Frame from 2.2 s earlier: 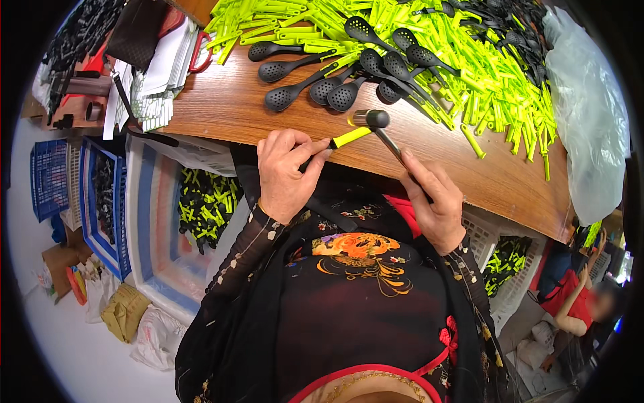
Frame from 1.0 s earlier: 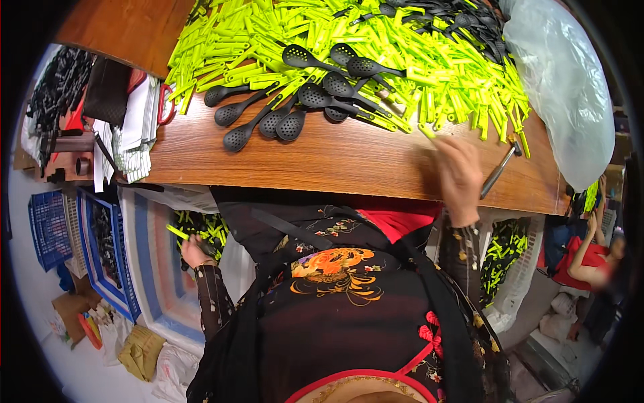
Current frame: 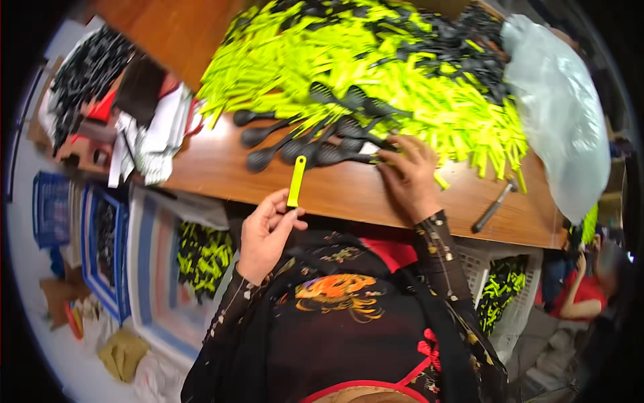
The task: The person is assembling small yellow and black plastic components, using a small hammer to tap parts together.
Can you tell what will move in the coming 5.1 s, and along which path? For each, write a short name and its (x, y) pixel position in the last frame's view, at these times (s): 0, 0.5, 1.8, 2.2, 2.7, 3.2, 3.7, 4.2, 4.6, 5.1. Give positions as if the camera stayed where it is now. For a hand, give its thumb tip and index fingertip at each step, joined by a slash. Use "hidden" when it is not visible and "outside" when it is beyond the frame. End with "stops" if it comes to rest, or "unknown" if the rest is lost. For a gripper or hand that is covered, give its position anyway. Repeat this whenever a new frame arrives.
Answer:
black spoon with yellow handle: (292, 205) (339, 177) hidden hidden hidden hidden hidden hidden hidden hidden
black slotted spoon with yellow handle: (352, 157) (367, 130) (336, 171) (333, 168) (346, 173) (345, 183) (347, 184) (339, 201) (343, 183) (315, 176)
black slotted spoon with yellow handle: hidden hidden (336, 156) (336, 156) (336, 156) (336, 156) (336, 156) (336, 156) (354, 148) (330, 185)
yellow handle cover: hidden hidden hidden (356, 74) (356, 161) (361, 163) (364, 168) (359, 198) (362, 179) (359, 176)
left hand: (292, 210)/(292, 194) (340, 184)/(346, 164) (340, 177)/(346, 163) (338, 172)/(342, 160) (350, 183)/(355, 166) (350, 187)/(352, 179) (350, 189)/(351, 179) (344, 208)/(346, 195) (346, 187)/(352, 169) (343, 185)/(364, 189)
right hand: (385, 166)/(385, 151) (382, 113)/(376, 102) (360, 69)/(353, 69) (364, 79)/(362, 70) (368, 160)/(360, 152) (368, 168)/(353, 140) (359, 168)/(357, 165) (368, 194)/(369, 195) (386, 159)/(385, 149) (371, 181)/(359, 169)

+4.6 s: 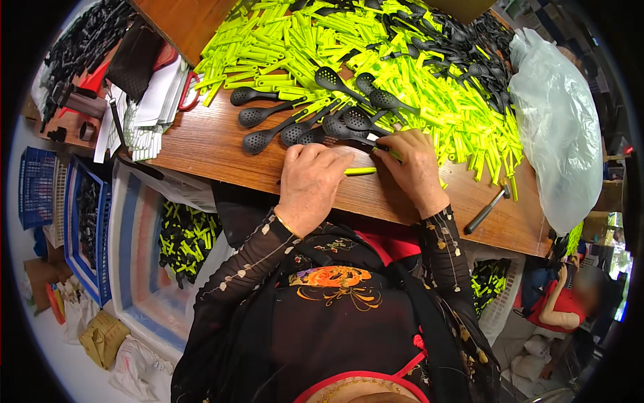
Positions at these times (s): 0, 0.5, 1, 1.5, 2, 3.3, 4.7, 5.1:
black slotted spoon with yellow handle: (340, 172) (319, 163) stops
black slotted spoon with yellow handle: (360, 138) (348, 180) (344, 163) (341, 162) (368, 185) (374, 189) (373, 184) (380, 174)
yellow handle cover: hidden hidden hidden (393, 116) (421, 164) (397, 178) (390, 183) (398, 175)
left hand: (342, 177)/(350, 159) (344, 175)/(363, 180) (349, 176)/(358, 169) (349, 165)/(360, 159) (367, 183)/(375, 173) (369, 194)/(379, 175) (373, 189)/(377, 178) (374, 188)/(380, 176)
right hand: (383, 151)/(384, 142) (371, 173)/(362, 159) (359, 47)/(356, 43) (379, 117)/(377, 106) (408, 172)/(402, 163) (389, 184)/(393, 175) (398, 180)/(400, 179) (395, 145)/(396, 131)

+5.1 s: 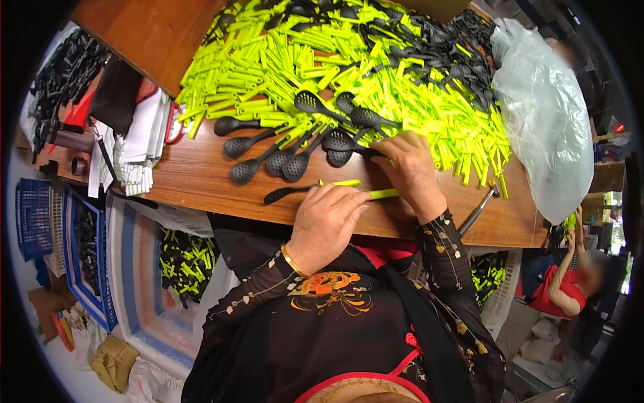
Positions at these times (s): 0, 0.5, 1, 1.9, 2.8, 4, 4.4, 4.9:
black slotted spoon with yellow handle: (362, 149) (353, 172) (307, 130) (327, 123) (220, 130) (192, 154) stops
yellow handle cover: hidden hidden hidden (331, 101) (227, 117) (199, 133) stops
yellow handle cover: hidden hidden hidden hidden (339, 61) (422, 133) (422, 140) (439, 155)
left hand: (361, 209)/(366, 197) (306, 153)/(359, 177) (312, 131)/(319, 122) (332, 124)/(338, 117) (222, 134)/(227, 133) (357, 159)/(348, 138) (367, 132)/(371, 117) (390, 127)/(389, 118)
right hand: (379, 161)/(379, 147) (369, 177)/(360, 163) (327, 65)/(321, 60) (335, 95)/(327, 77) (338, 64)/(336, 61) (422, 134)/(427, 115) (430, 141)/(431, 126) (447, 154)/(451, 142)

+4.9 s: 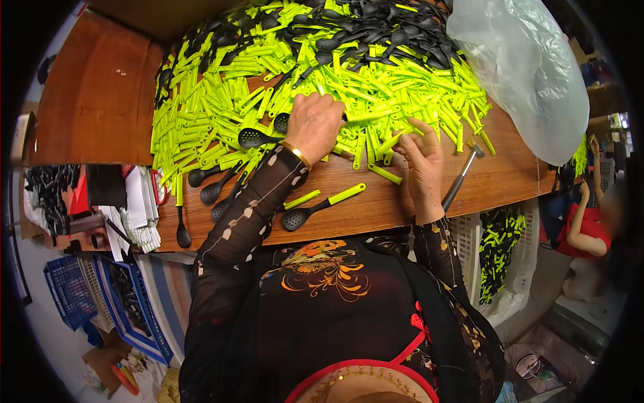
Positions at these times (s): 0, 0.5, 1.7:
black slotted spoon with yellow handle: (344, 119) (339, 138) (333, 159)
yellow handle cover: (396, 138) (362, 112) (351, 137)
left hand: (341, 124)/(337, 116) (339, 151)/(342, 133) (341, 159)/(342, 152)
right hand: (403, 136)/(407, 119) (369, 113)/(370, 88) (362, 126)/(362, 106)

